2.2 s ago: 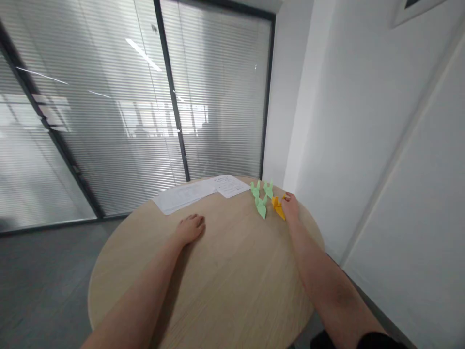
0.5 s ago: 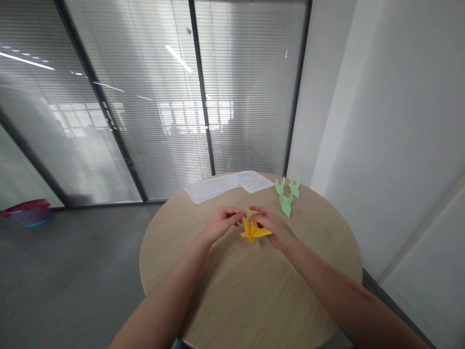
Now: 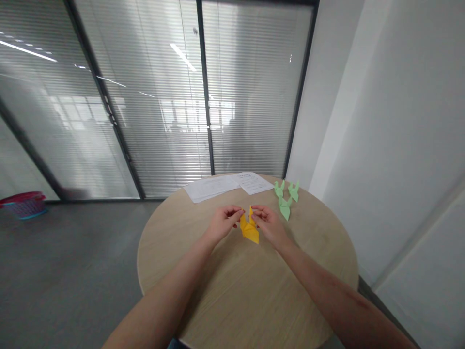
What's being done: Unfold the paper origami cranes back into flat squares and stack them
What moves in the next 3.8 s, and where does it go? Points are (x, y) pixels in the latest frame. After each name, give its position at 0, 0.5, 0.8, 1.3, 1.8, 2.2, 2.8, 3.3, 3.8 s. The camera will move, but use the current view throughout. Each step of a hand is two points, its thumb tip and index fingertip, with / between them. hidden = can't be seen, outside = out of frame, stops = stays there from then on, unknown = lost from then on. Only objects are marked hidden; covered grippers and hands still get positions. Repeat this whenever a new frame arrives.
yellow origami paper: (250, 230) (245, 229) (244, 218) (239, 208) (245, 215) (248, 217) (248, 217) (248, 216) (253, 216)
left hand: (244, 212)/(245, 216) (246, 217)/(245, 218) (240, 210)/(239, 213) (231, 201)/(231, 204) (241, 210)/(241, 211) (244, 216)/(247, 213) (241, 211)/(244, 208) (235, 207)/(229, 194) (246, 213)/(247, 207)
right hand: (251, 216)/(251, 208) (252, 217)/(251, 209) (256, 212)/(254, 207) (259, 211)/(260, 209) (248, 222)/(247, 216) (249, 217)/(245, 215) (252, 217)/(247, 213) (255, 213)/(252, 210) (258, 210)/(254, 208)

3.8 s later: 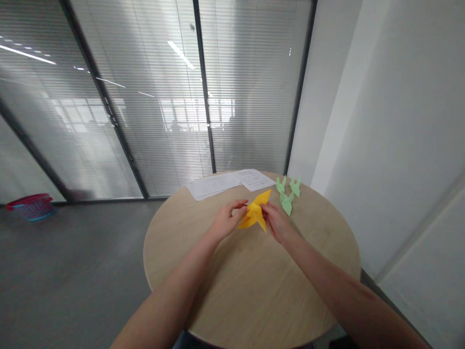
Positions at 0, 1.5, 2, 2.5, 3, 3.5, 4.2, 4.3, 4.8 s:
left hand: (248, 209)/(249, 203) (248, 206)/(242, 211) (249, 216)/(250, 208) (250, 216)/(249, 209) (250, 219)/(251, 215) (244, 214)/(247, 208) (240, 204)/(240, 208) (239, 204)/(238, 207) (247, 210)/(245, 209)
right hand: (259, 206)/(256, 204) (253, 210)/(255, 208) (255, 209)/(256, 211) (255, 208)/(256, 212) (257, 208)/(259, 212) (254, 214)/(255, 210) (257, 208)/(259, 194) (257, 208)/(259, 196) (256, 209)/(252, 201)

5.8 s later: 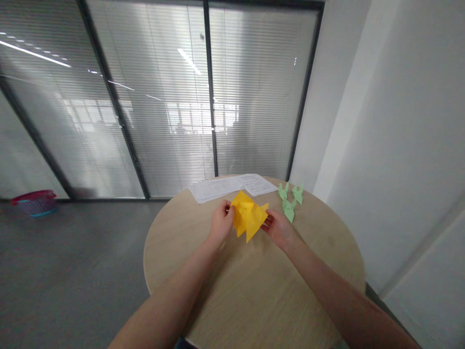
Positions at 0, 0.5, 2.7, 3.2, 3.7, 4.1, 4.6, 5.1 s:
yellow origami paper: (248, 215) (239, 211) (257, 211) (257, 211) (257, 209) (254, 214) stops
left hand: (233, 208)/(234, 211) (239, 211)/(236, 212) (251, 215)/(244, 216) (247, 213)/(243, 214) (255, 219)/(251, 225) (248, 214)/(249, 219) (247, 215)/(249, 218) (247, 218)/(253, 215)
right hand: (265, 211)/(264, 211) (250, 228)/(249, 207) (265, 209)/(268, 211) (266, 208)/(268, 211) (265, 211)/(267, 214) (260, 215)/(262, 217) (262, 213)/(264, 214) (258, 215)/(261, 216)

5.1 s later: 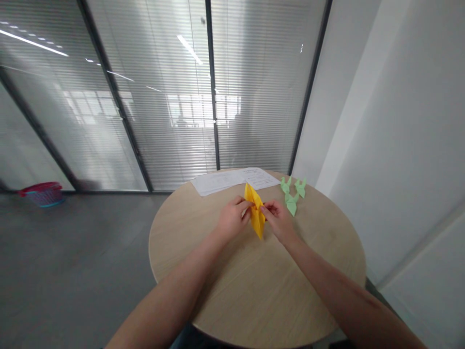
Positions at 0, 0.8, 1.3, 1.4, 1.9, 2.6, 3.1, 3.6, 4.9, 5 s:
yellow origami paper: (256, 209) (257, 209) (255, 207) (255, 208) (253, 204) (251, 201) (249, 202) (244, 200) (245, 206) (245, 207)
left hand: (248, 210)/(254, 208) (248, 208)/(252, 209) (248, 210)/(248, 214) (247, 210)/(247, 214) (247, 205)/(246, 209) (240, 204)/(242, 206) (235, 202)/(238, 203) (234, 199)/(235, 203) (233, 201)/(234, 205) (231, 201)/(231, 205)
right hand: (260, 208)/(263, 209) (265, 205)/(266, 207) (261, 209)/(262, 211) (263, 207)/(264, 209) (264, 207)/(266, 200) (256, 218)/(253, 200) (260, 213)/(259, 209) (261, 210)/(255, 206) stops

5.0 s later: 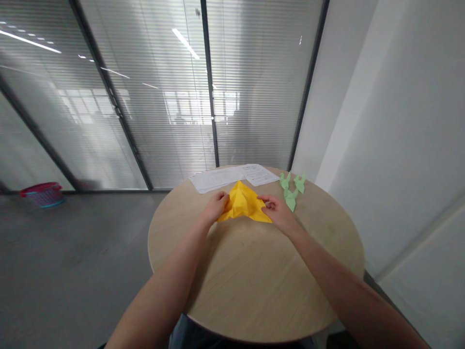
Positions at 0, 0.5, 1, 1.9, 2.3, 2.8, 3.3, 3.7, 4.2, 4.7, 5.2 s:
yellow origami paper: (243, 204) (241, 206) (243, 213) (235, 210) (233, 216) (240, 214) (241, 216) (240, 215) (236, 215) (235, 216) (227, 221)
left hand: (229, 197)/(230, 201) (225, 196)/(225, 201) (227, 201)/(226, 206) (217, 201)/(219, 204) (215, 205)/(215, 204) (238, 213)/(237, 206) (234, 211)/(228, 203) (227, 209)/(218, 202) (237, 212)/(238, 203) (234, 209)/(229, 203) (238, 213)/(238, 206)
right hand: (262, 209)/(256, 199) (262, 212)/(256, 201) (264, 215)/(258, 206) (256, 228)/(253, 234) (257, 231)/(250, 236) (246, 236)/(246, 233) (248, 224)/(251, 212) (257, 220)/(259, 210) (250, 223)/(253, 210) (249, 226)/(252, 213) (246, 231)/(249, 216)

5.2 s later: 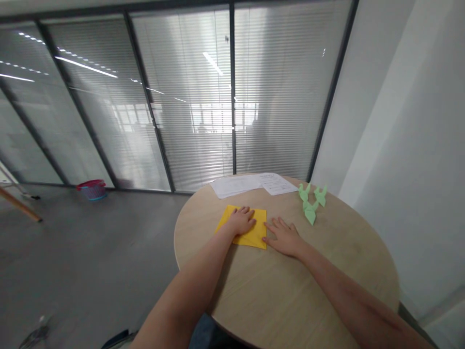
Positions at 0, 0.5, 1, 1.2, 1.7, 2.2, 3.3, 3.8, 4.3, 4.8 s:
yellow origami paper: (244, 226) (242, 226) (215, 214) (208, 207) (207, 202) stops
green origami crane: (310, 212) (310, 212) (310, 212) (310, 212) (310, 212) (310, 212) (310, 212) (309, 209) (304, 209) (285, 216)
left hand: (255, 219)/(255, 212) (250, 226)/(247, 216) (227, 215)/(226, 212) (218, 208)/(219, 205) (223, 213)/(222, 211) (222, 210)/(224, 208) (253, 217)/(257, 216) (255, 216)/(254, 217) (254, 214)/(254, 215) (257, 205)/(259, 203)
right hand: (263, 238)/(265, 223) (262, 236)/(263, 223) (268, 230)/(268, 221) (269, 231)/(268, 223) (269, 232)/(268, 224) (269, 233)/(268, 224) (324, 203)/(326, 197) (313, 208)/(320, 202) (309, 207)/(310, 206) (286, 213)/(285, 215)

